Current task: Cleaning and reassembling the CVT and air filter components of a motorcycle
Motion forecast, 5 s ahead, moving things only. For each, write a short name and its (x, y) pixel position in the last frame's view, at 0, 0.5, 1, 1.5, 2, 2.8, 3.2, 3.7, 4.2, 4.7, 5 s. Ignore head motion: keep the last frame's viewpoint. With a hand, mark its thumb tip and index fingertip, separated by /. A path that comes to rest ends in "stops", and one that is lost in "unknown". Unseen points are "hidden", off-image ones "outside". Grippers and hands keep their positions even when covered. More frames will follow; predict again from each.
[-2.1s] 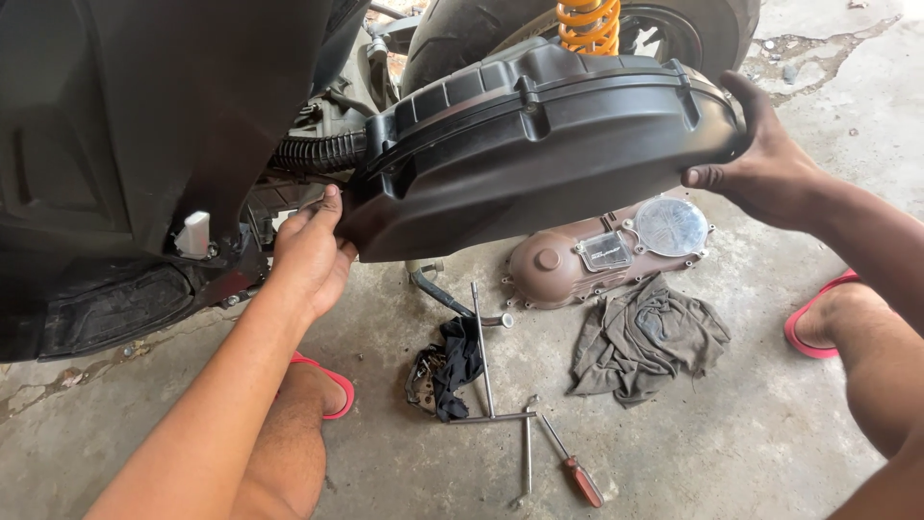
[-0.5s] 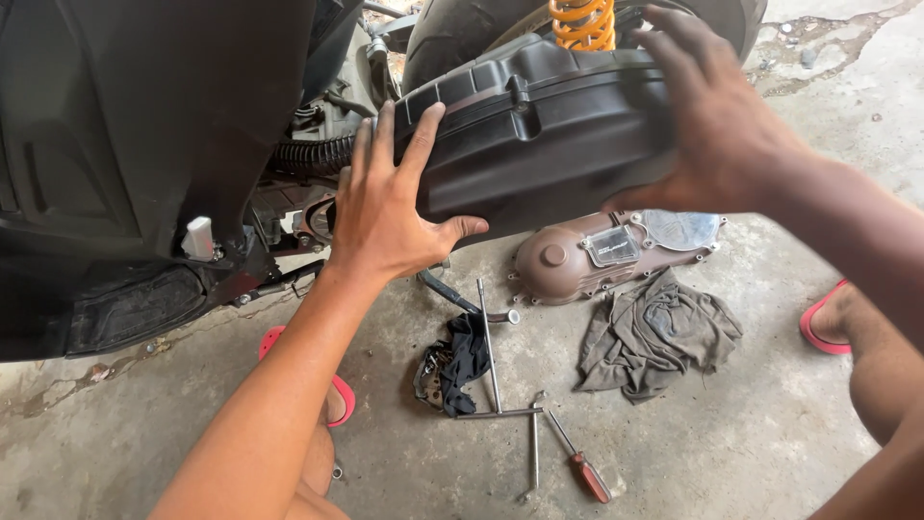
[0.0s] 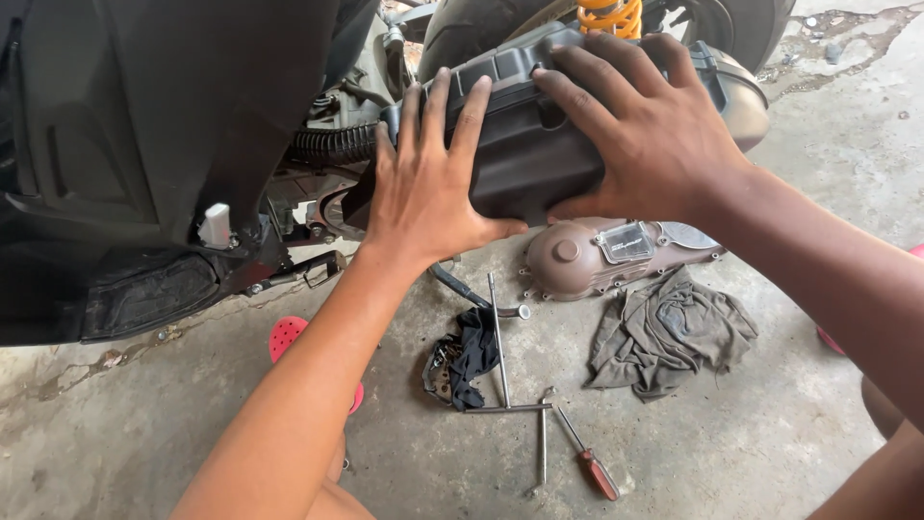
left hand: (522, 237)/(482, 78) (526, 231)/(481, 82) (518, 241)/(501, 108) (509, 227)/(513, 102) (526, 221)/(511, 110) (497, 228)/(522, 118) (499, 236)/(522, 121) (492, 225)/(519, 112) (490, 223)/(516, 111) (485, 221)/(518, 112) (478, 209)/(520, 111)
right hand: (554, 209)/(537, 67) (572, 221)/(566, 60) (609, 206)/(591, 79) (620, 208)/(625, 83) (617, 198)/(609, 85) (616, 202)/(622, 82) (713, 202)/(755, 25) (787, 95)/(759, 94) (763, 96)/(731, 111) (761, 94)/(735, 100) (702, 203)/(729, 40)

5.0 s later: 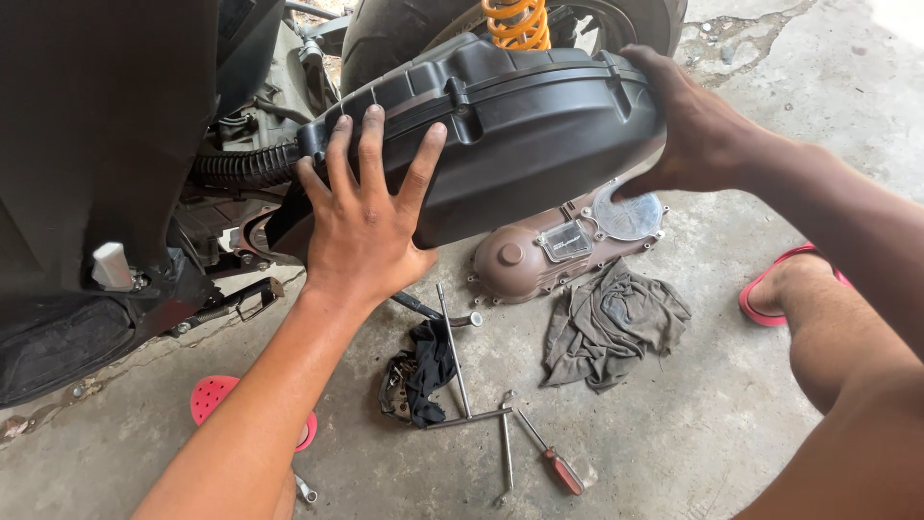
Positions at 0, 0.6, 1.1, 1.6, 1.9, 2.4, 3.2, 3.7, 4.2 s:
black plastic air filter cover: (476, 159) (473, 162) (461, 170) (473, 159) (466, 166) (471, 164) (452, 185) (454, 180) (452, 176)
left hand: (413, 228)/(438, 127) (449, 246)/(429, 133) (275, 253)/(259, 223) (286, 241)/(261, 199) (305, 243)/(269, 196) (305, 238)/(276, 191) (312, 239)/(284, 185) (317, 226)/(292, 183) (310, 228)/(288, 174)
right hand: (628, 201)/(631, 46) (603, 180)/(586, 39) (597, 180)/(581, 32) (608, 178)/(592, 23) (599, 179)/(581, 36) (611, 180)/(590, 26) (597, 204)/(598, 38) (593, 200)/(593, 42) (587, 196)/(594, 31)

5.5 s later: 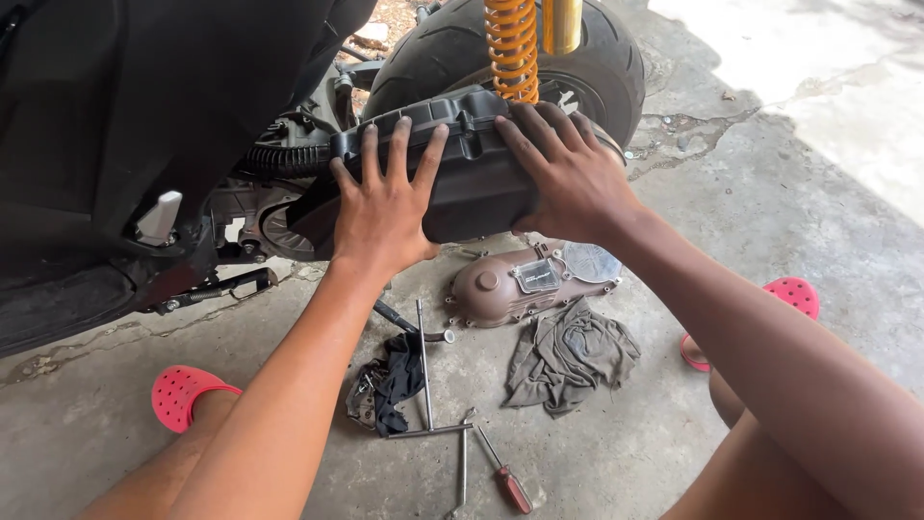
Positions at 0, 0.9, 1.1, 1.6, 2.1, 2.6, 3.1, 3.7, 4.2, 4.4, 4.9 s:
black plastic air filter cover: (455, 188) (460, 191) (463, 203) (507, 331) (551, 405) (481, 400) (491, 364) (540, 341) (585, 332) stops
left hand: (422, 247)/(439, 129) (419, 241)/(440, 145) (422, 252)/(441, 157) (463, 390)/(451, 278) (467, 434)/(492, 373) (453, 403)/(481, 369) (450, 361)/(510, 375) (504, 308)/(513, 319) (570, 335)/(534, 333) (563, 333)/(529, 324) (573, 322)/(554, 300)
right hand: (523, 237)/(499, 117) (532, 231)/(498, 147) (532, 240)/(497, 160) (577, 359)/(508, 271) (595, 396)/(538, 362) (570, 350)/(545, 315) (566, 271)/(605, 232) (610, 278)/(628, 301) (628, 285)/(661, 303) (621, 281)/(662, 301) (583, 306)/(609, 274)

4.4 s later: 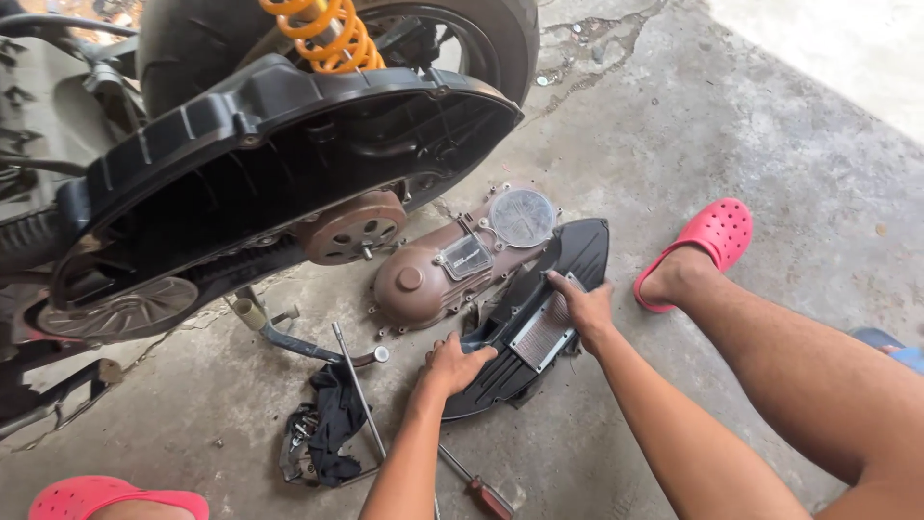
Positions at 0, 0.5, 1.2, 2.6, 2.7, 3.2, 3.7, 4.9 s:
black plastic air filter cover: (523, 326) (512, 339) (504, 340) stops
metal T-handle socket wrench: (362, 400) (362, 400) (345, 411) outside outside stops
black rag: (333, 422) (333, 422) (333, 422) (333, 422) (333, 422) (340, 469) (354, 450) (366, 407)
left hand: (493, 349)/(458, 338) (495, 345)/(474, 316) (373, 435)/(370, 438) (363, 491)/(347, 506) (335, 469)/(309, 470) (332, 459)/(326, 456) (318, 459)/(335, 455) (303, 420)/(316, 395)
right hand: (545, 275)/(595, 281) (509, 313)/(531, 270) (412, 473)/(412, 466) (420, 518)/(431, 516) outside/(427, 518) (334, 475)/(323, 427) (356, 451)/(377, 441) (359, 380)/(348, 401)

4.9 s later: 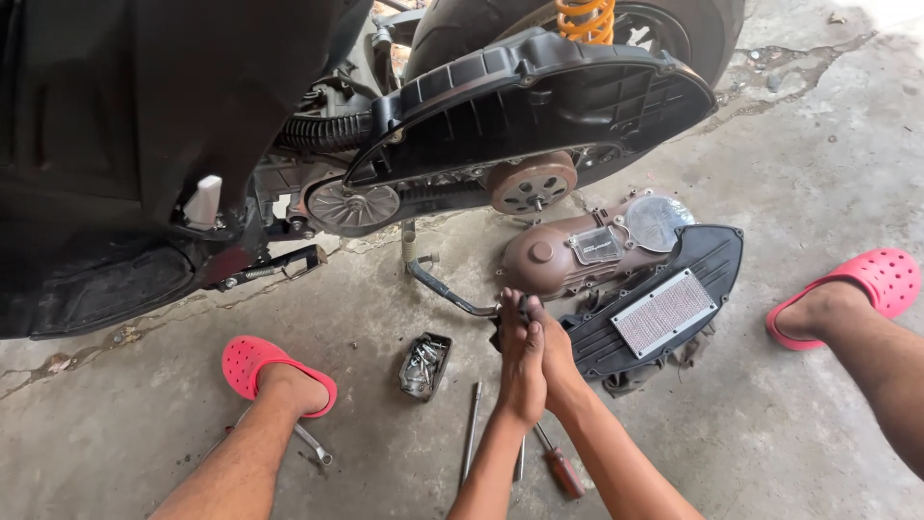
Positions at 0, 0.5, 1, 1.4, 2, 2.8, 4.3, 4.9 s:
black rag: (513, 324) (507, 354) (500, 308) (410, 220) (432, 200) (480, 236) (459, 276) (395, 248)
left hand: (475, 312)/(478, 301) (507, 325)/(507, 322) (494, 304)/(487, 292) (428, 236)/(412, 225) (445, 249)/(445, 207) (488, 250)/(491, 238) (431, 256)/(436, 255) (402, 256)/(387, 228)
right hand: (525, 292)/(503, 312) (518, 300)/(510, 322) (508, 303)/(516, 294) (499, 276)/(494, 258) (515, 288)/(505, 280) (519, 279)/(519, 241) (436, 282)/(456, 261) (397, 250)/(387, 228)

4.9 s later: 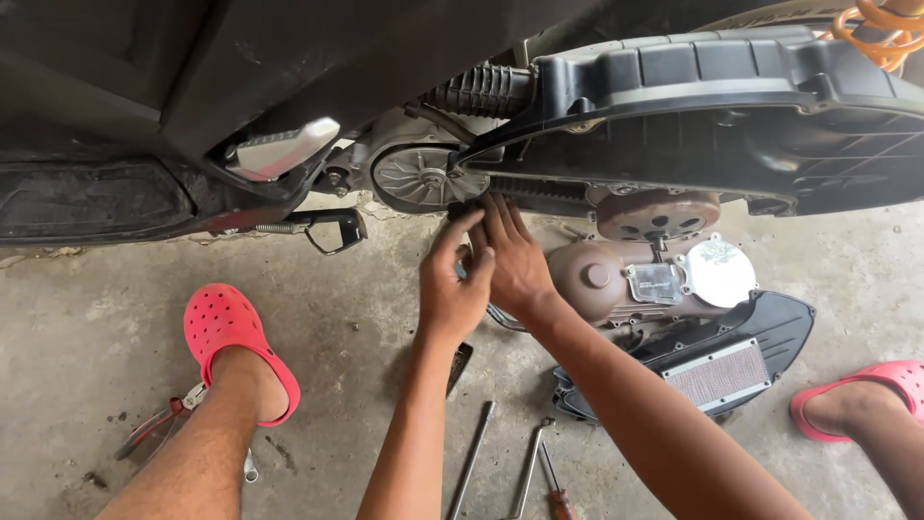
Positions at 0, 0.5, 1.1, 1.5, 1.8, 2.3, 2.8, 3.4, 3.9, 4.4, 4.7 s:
black rag: (468, 231) (470, 228) (431, 232) (448, 211) (413, 215) (435, 211) (459, 213) (446, 213) (447, 198) (462, 214) (524, 290)
left hand: (488, 252)/(482, 212) (478, 247)/(460, 200) (436, 232)/(422, 224) (433, 202)/(428, 208) (397, 215)/(402, 215) (378, 187)/(394, 184) (399, 193)/(425, 184) (411, 178)/(422, 178) (460, 193)/(439, 176) (465, 220)/(463, 216) (505, 284)/(511, 276)
right hand: (474, 236)/(472, 208) (478, 237)/(467, 219) (499, 222)/(505, 195) (514, 263)/(504, 247) (534, 275)/(522, 260) (520, 280)/(511, 270) (522, 284)/(511, 272) (533, 312)/(517, 297) (514, 328)/(499, 305) (526, 323)/(508, 300) (524, 320)/(551, 243)

